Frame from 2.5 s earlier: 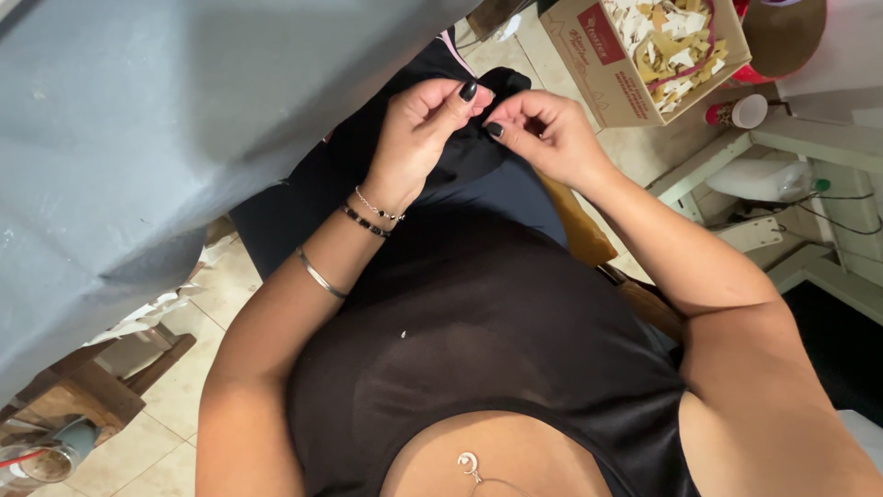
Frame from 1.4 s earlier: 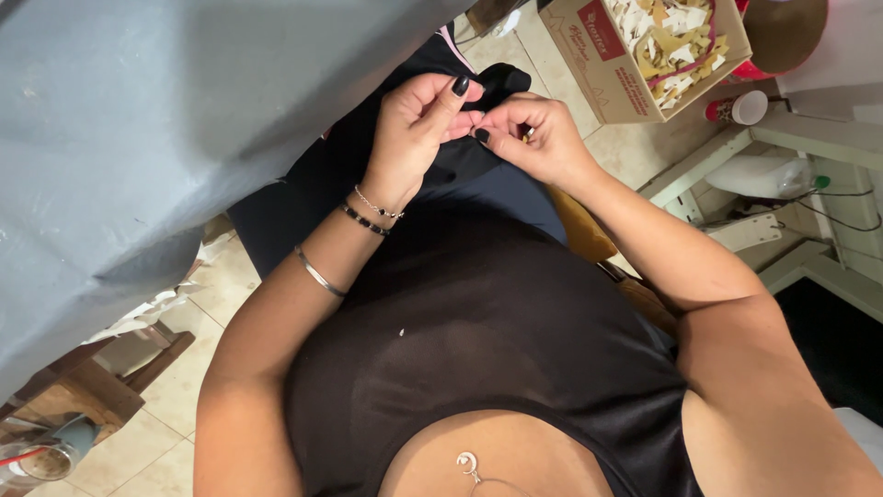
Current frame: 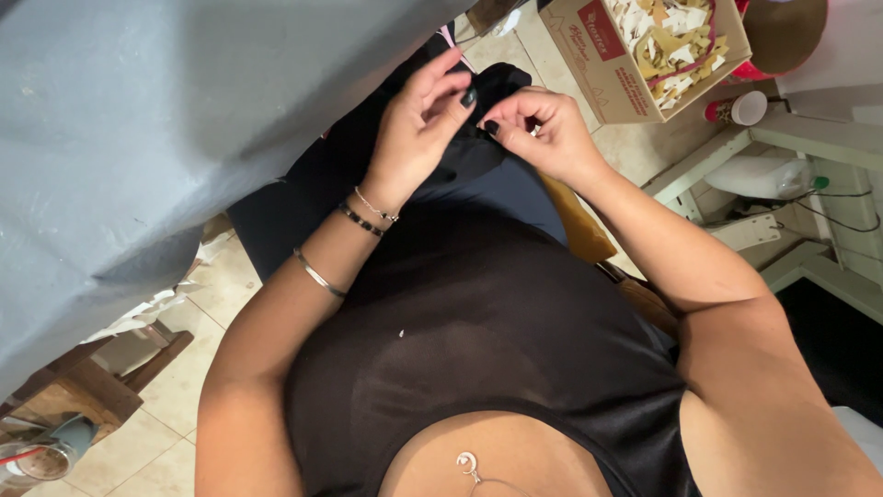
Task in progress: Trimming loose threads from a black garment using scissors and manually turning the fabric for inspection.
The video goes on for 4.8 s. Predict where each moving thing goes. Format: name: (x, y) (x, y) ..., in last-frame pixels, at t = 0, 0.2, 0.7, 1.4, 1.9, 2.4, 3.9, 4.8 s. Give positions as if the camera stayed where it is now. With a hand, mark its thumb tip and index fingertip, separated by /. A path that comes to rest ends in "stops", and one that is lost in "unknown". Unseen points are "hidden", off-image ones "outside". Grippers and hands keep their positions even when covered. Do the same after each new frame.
left hand: (469, 100)/(458, 52) (460, 115)/(453, 71) (483, 130)/(474, 78) (475, 139)/(481, 80) (477, 122)/(470, 69) (489, 126)/(473, 75) (460, 145)/(451, 152) (490, 161)/(502, 154)
right hand: (492, 126)/(485, 123) (495, 122)/(486, 119) (496, 118)/(489, 119) (489, 131)/(483, 122) (511, 106)/(502, 112) (500, 114)/(495, 114) (523, 155)/(528, 151) (516, 163)/(507, 160)

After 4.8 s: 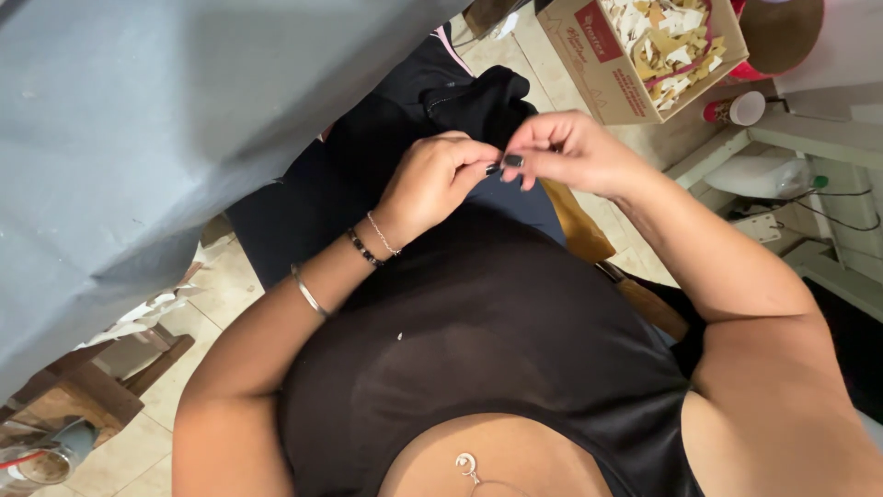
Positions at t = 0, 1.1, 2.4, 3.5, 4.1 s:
left hand: (488, 164)/(499, 157) (477, 144)/(475, 144) (480, 145)/(487, 141) stops
right hand: (513, 165)/(504, 162) (481, 161)/(491, 159) (494, 151)/(493, 146) (513, 158)/(515, 162) (519, 95)/(520, 92)

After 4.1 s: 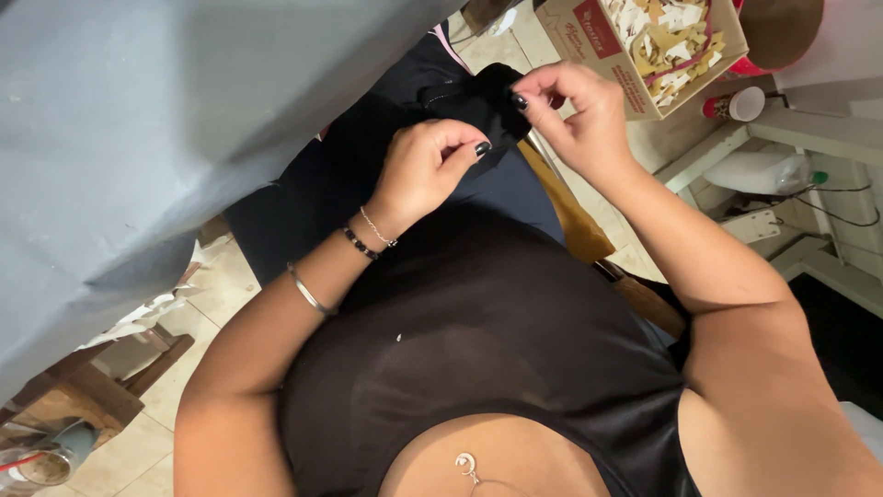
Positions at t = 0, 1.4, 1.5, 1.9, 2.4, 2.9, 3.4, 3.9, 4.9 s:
left hand: (478, 144)/(484, 145) (477, 146)/(486, 141) (477, 143)/(484, 137) (477, 143)/(480, 136) (474, 138)/(476, 136) (448, 159)/(454, 158) (477, 147)/(493, 141) (469, 144)/(473, 146) (479, 148)/(471, 158)
right hand: (518, 92)/(519, 89) (484, 143)/(492, 139) (486, 143)/(493, 138) (478, 161)/(487, 144) (501, 139)/(500, 132) (522, 110)/(518, 112) (503, 155)/(501, 152) (516, 116)/(509, 117) (488, 149)/(497, 147)

